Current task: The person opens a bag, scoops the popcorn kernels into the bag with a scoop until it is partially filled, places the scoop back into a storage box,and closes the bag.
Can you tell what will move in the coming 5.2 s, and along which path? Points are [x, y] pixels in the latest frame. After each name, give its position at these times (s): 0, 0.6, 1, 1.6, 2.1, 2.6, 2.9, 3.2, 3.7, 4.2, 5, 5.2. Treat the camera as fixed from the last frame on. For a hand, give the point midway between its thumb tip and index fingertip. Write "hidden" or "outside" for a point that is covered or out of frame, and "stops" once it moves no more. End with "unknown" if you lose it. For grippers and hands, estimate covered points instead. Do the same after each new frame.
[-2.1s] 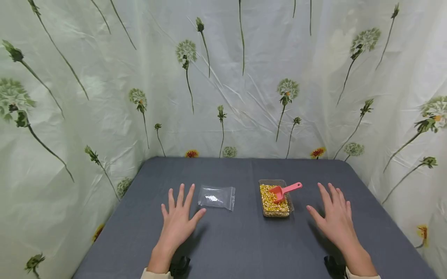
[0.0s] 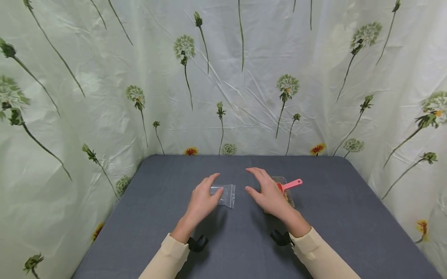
clear plastic zip bag: [223, 196] [225, 194] [225, 193] [228, 197] [227, 196] [231, 196] [231, 196] [233, 195] [234, 194] stops
left hand: [219, 182] [222, 187] [222, 190] [222, 199] [221, 196] [223, 195] [225, 195] [225, 194] [227, 193] [229, 189] [235, 189] [234, 191]
right hand: [244, 179] [235, 187] [234, 189] [233, 192] [231, 194] [231, 197] [232, 196] [233, 196] stops

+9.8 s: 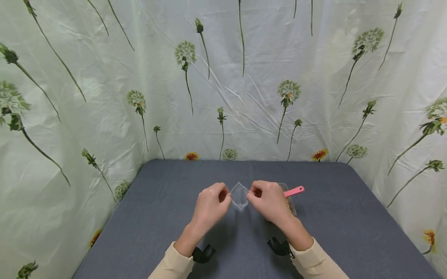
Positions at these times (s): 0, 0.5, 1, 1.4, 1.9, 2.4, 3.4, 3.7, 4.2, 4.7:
left hand: [227, 197] [242, 198] [244, 201] [243, 200] [242, 201] [241, 200] [239, 198] [239, 198] [239, 197] [237, 195]
right hand: [251, 197] [251, 196] [248, 198] [246, 200] [245, 200] [245, 200] [268, 185] [283, 180] [289, 184] [287, 196]

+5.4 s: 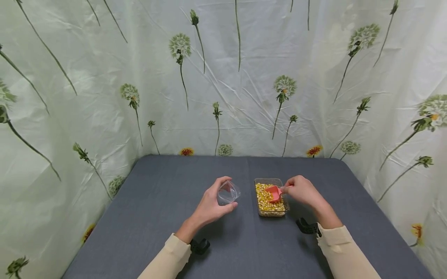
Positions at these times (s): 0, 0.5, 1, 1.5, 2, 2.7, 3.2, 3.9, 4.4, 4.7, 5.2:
clear plastic zip bag: [227, 195] [227, 195] [225, 194] [228, 195] [228, 195] [228, 196] [228, 197] [226, 200] [225, 204] stops
pink plastic scoop: [277, 192] [281, 194] [281, 195] [283, 193] [283, 190] [271, 186] [256, 188] [241, 194] [236, 196] stops
left hand: [233, 192] [232, 191] [231, 191] [232, 192] [232, 192] [233, 193] [234, 195] [234, 198] [237, 200] [236, 201] [233, 196]
right hand: [283, 194] [288, 195] [291, 199] [293, 197] [293, 194] [284, 190] [269, 190] [254, 194] [247, 194] [243, 196] [241, 195]

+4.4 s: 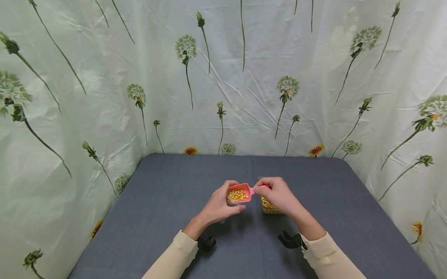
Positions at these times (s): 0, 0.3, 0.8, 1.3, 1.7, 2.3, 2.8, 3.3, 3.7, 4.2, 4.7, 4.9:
pink plastic scoop: [243, 192] [242, 193] [240, 192] [240, 192] [241, 191] [254, 184] [271, 183] [282, 188] [288, 188] [286, 189] [283, 192] [283, 193]
right hand: [252, 192] [247, 193] [246, 192] [246, 192] [247, 190] [263, 184] [279, 182] [289, 187] [294, 187] [291, 186] [288, 191] [289, 192]

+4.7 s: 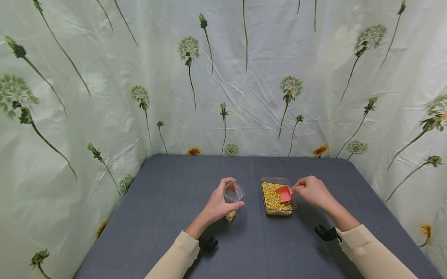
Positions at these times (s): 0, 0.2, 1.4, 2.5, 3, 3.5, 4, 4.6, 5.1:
pink plastic scoop: [286, 193] [287, 194] [291, 192] [286, 185] [278, 183] [268, 182] [256, 185] [246, 191] [242, 195]
right hand: [292, 192] [293, 193] [301, 194] [297, 188] [290, 186] [279, 185] [266, 186] [255, 189] [248, 193]

